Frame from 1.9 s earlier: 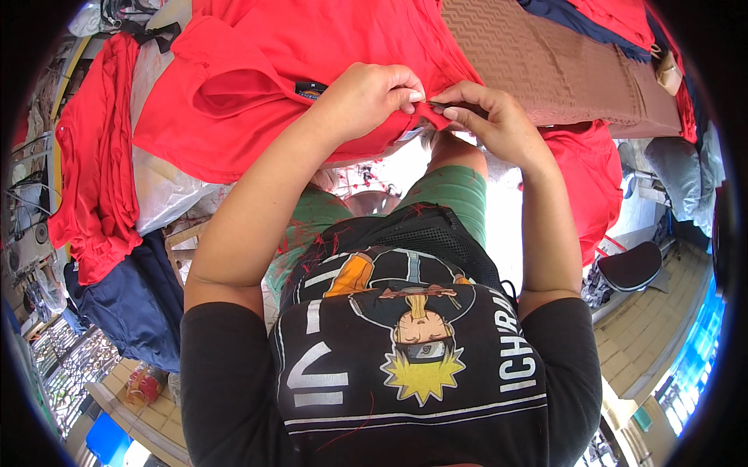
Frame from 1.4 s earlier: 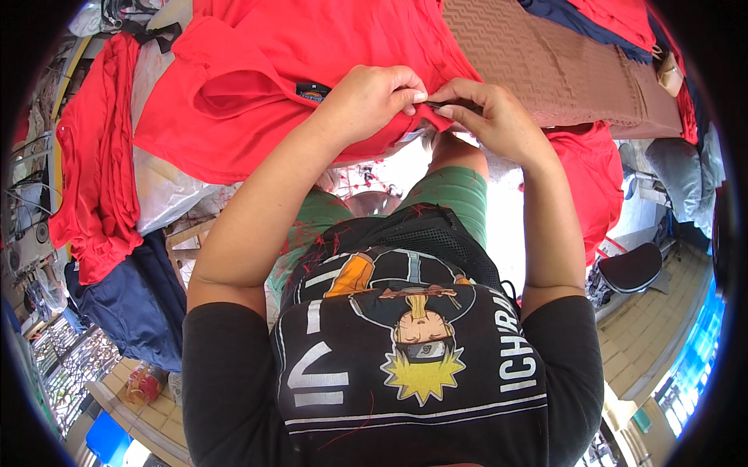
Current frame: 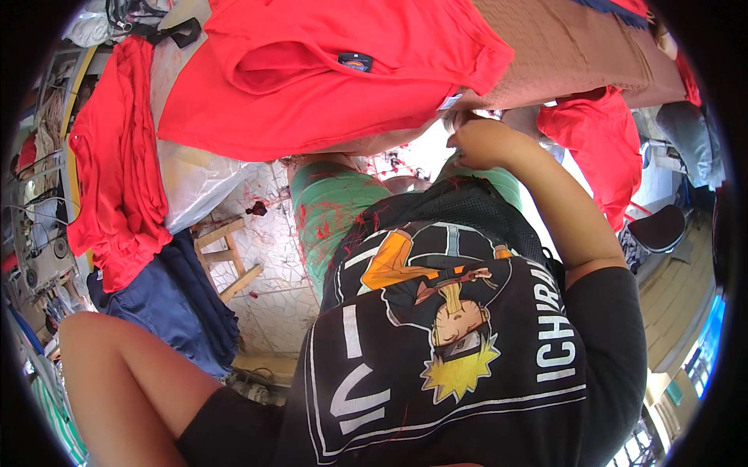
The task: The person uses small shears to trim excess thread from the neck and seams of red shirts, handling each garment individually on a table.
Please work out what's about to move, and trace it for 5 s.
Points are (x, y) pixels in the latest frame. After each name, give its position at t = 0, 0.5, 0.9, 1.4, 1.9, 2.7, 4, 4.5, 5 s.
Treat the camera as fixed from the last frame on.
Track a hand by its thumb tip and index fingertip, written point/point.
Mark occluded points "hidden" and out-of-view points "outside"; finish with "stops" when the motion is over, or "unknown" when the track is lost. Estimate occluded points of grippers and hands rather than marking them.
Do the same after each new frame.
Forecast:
red T-shirt with dark neck label: (337, 61) (337, 61) (343, 13) outside outside outside outside (347, 12) (361, 3)
small yellow-handled thread snips: hidden hidden (463, 77) (673, 76) hidden (476, 48) (459, 60) (407, 86) (438, 39)
left hand: (389, 396)/(395, 324) (404, 411)/(428, 343) (189, 132)/(196, 7) (104, 59)/(130, 28) unknown
right hand: (467, 161)/(457, 144) (450, 178)/(434, 168) (451, 84)/(445, 62) (620, 51)/(615, 54) unknown

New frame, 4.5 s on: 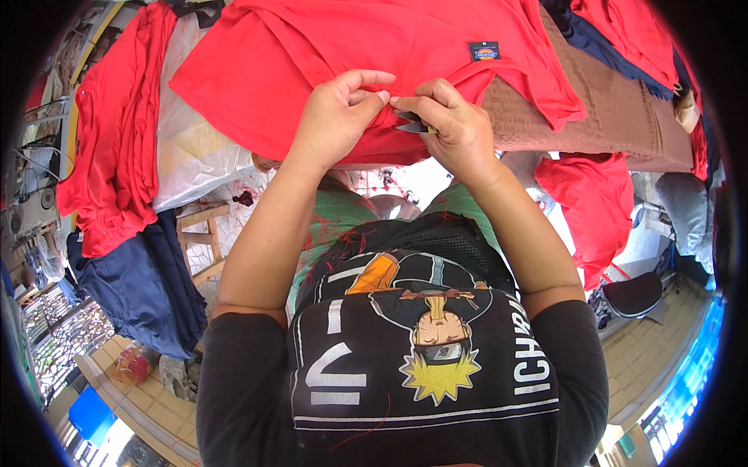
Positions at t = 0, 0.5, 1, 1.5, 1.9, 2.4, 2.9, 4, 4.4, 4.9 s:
red T-shirt with dark neck label: (376, 61) (389, 63) (391, 65) (387, 67) (384, 62) (377, 63) (371, 63) (378, 71) stops
small yellow-handled thread snips: (417, 125) (460, 84) (443, 99) (452, 102) (451, 102) (458, 105) (441, 113) (436, 133) (438, 129) (465, 117)
left hand: (385, 98)/(390, 84) (404, 120)/(406, 94) (397, 95)/(399, 88) (321, 85)/(318, 67) (387, 112)/(390, 93) (389, 96)/(392, 92) (391, 97)/(398, 92) (388, 129)/(390, 120) (394, 118)/(396, 113) (400, 109)/(403, 107)
right hand: (409, 112)/(403, 104) (433, 82)/(428, 88) (414, 97)/(412, 85) (421, 103)/(418, 93) (420, 105)/(416, 95) (429, 113)/(433, 90) (427, 122)/(435, 105) (405, 140)/(412, 130) (410, 131)/(420, 124) (437, 127)/(444, 104)

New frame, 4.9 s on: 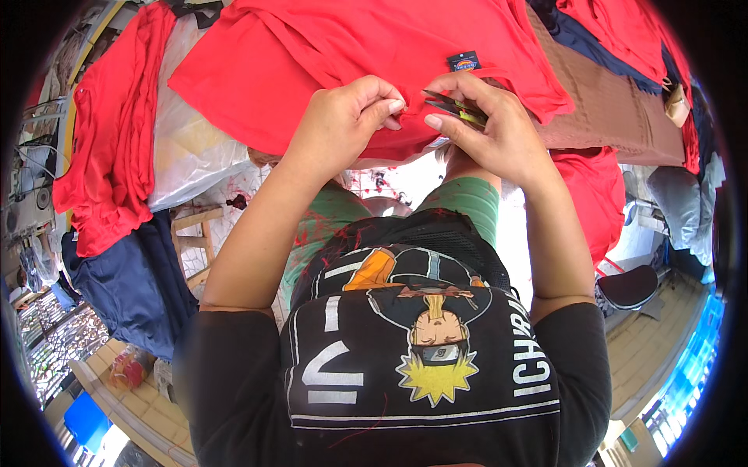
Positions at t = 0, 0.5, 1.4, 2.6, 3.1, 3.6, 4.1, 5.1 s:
small yellow-handled thread snips: (456, 109) (446, 115) (461, 109) (440, 127) (441, 131) (428, 127) (431, 144) (443, 100)
left hand: (394, 103)/(396, 101) (399, 106)/(398, 103) (347, 117)/(334, 123) (367, 139)/(369, 126) (388, 123)/(390, 119) (391, 117)/(396, 116) (329, 125)/(331, 131) (374, 88)/(373, 75)
right hand: (429, 118)/(436, 97) (432, 125)/(437, 109) (441, 128)/(444, 101) (430, 136)/(425, 114) (424, 141)/(427, 118) (420, 137)/(427, 124) (419, 147)/(414, 122) (413, 99)/(407, 83)

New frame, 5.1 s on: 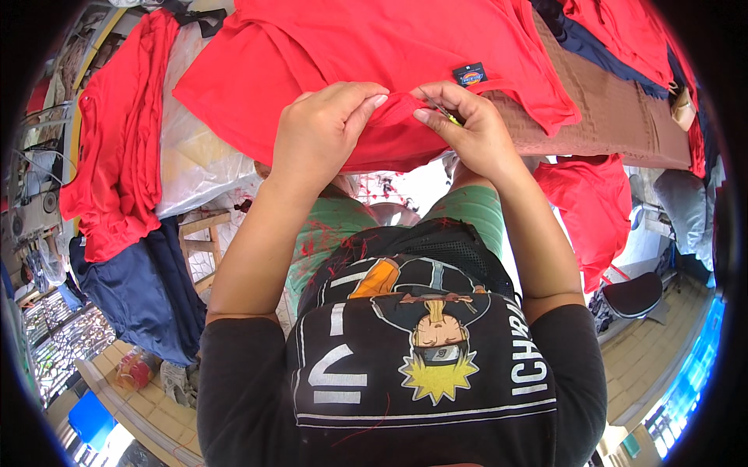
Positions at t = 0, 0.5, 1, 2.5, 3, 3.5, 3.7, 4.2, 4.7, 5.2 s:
red T-shirt with dark neck label: (376, 68) (372, 64) (372, 65) (371, 68) (370, 87) (369, 77) stops
small yellow-handled thread snips: (448, 113) (443, 109) (427, 118) (427, 126) (453, 156) (452, 110) (453, 110) (457, 113) (414, 124) (408, 124)
left hand: (378, 103)/(376, 90) (379, 93)/(380, 98) (385, 92)/(385, 98) (389, 100)/(389, 110) (353, 193)/(345, 154) (355, 95)/(361, 96) (345, 90)/(361, 96) (371, 111)/(375, 100) (370, 103)/(372, 96) (368, 105)/(375, 97)
right hand: (418, 113)/(411, 96) (428, 116)/(427, 91) (425, 127)/(420, 110) (424, 136)/(419, 120) (426, 170)/(418, 135) (425, 111)/(429, 109) (429, 115)/(430, 113) (430, 117)/(435, 110) (400, 138)/(390, 122) (396, 137)/(393, 123)

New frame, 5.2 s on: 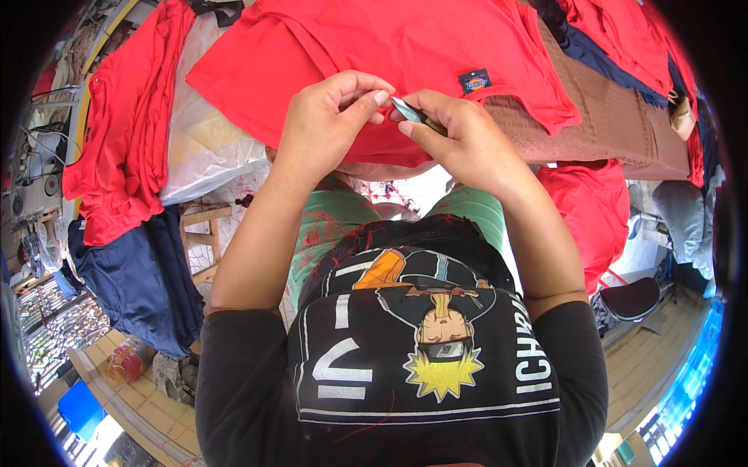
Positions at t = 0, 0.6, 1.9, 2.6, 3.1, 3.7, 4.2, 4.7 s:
small yellow-handled thread snips: (418, 116) (494, 108) (541, 139) (453, 94) (509, 64) (510, 67) (456, 114) (453, 107)
left hand: (382, 95)/(388, 89) (354, 162)/(353, 121) (334, 216)/(331, 208) (399, 98)/(369, 68) (375, 110)/(397, 65) (408, 111)/(407, 96) (404, 96)/(409, 98) (410, 100)/(413, 104)
right hand: (407, 127)/(403, 115) (470, 120)/(469, 89) (512, 154)/(489, 140) (431, 97)/(435, 88) (476, 52)/(478, 47) (478, 64)/(484, 53) (454, 124)/(450, 103) (436, 111)/(434, 79)

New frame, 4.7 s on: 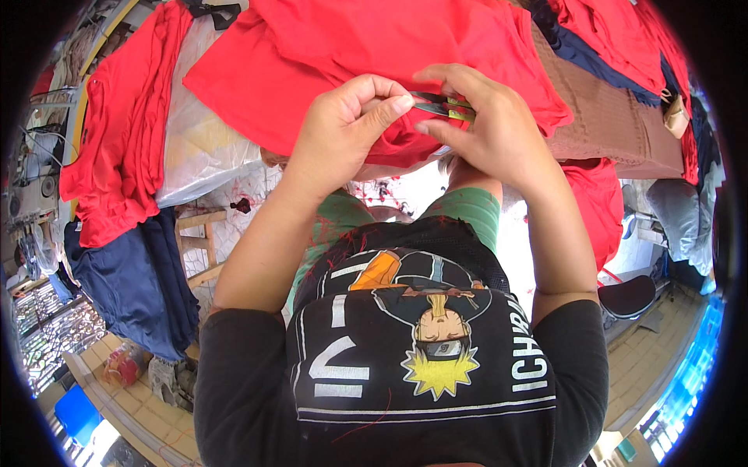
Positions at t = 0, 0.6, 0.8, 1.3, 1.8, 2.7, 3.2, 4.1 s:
red T-shirt with dark neck label: (378, 64) (366, 69) (364, 67) (361, 73) (367, 57) (407, 38) (398, 66) (404, 60)
small yellow-handled thread snips: (446, 107) (517, 47) (519, 51) (531, 83) (522, 101) (646, 47) (564, 94) (498, 105)
left hand: (405, 100)/(408, 105) (344, 172)/(339, 168) (338, 122)/(319, 114) (253, 199)/(260, 182) (394, 128)/(381, 83) outside outside (447, 109)/(450, 102)
right hand: (430, 111)/(429, 80) (488, 44)/(487, 41) (486, 48)/(488, 47) (503, 87)/(498, 68) (503, 106)/(492, 85) (626, 33)/(625, 20) (545, 87)/(536, 72) (471, 104)/(464, 112)

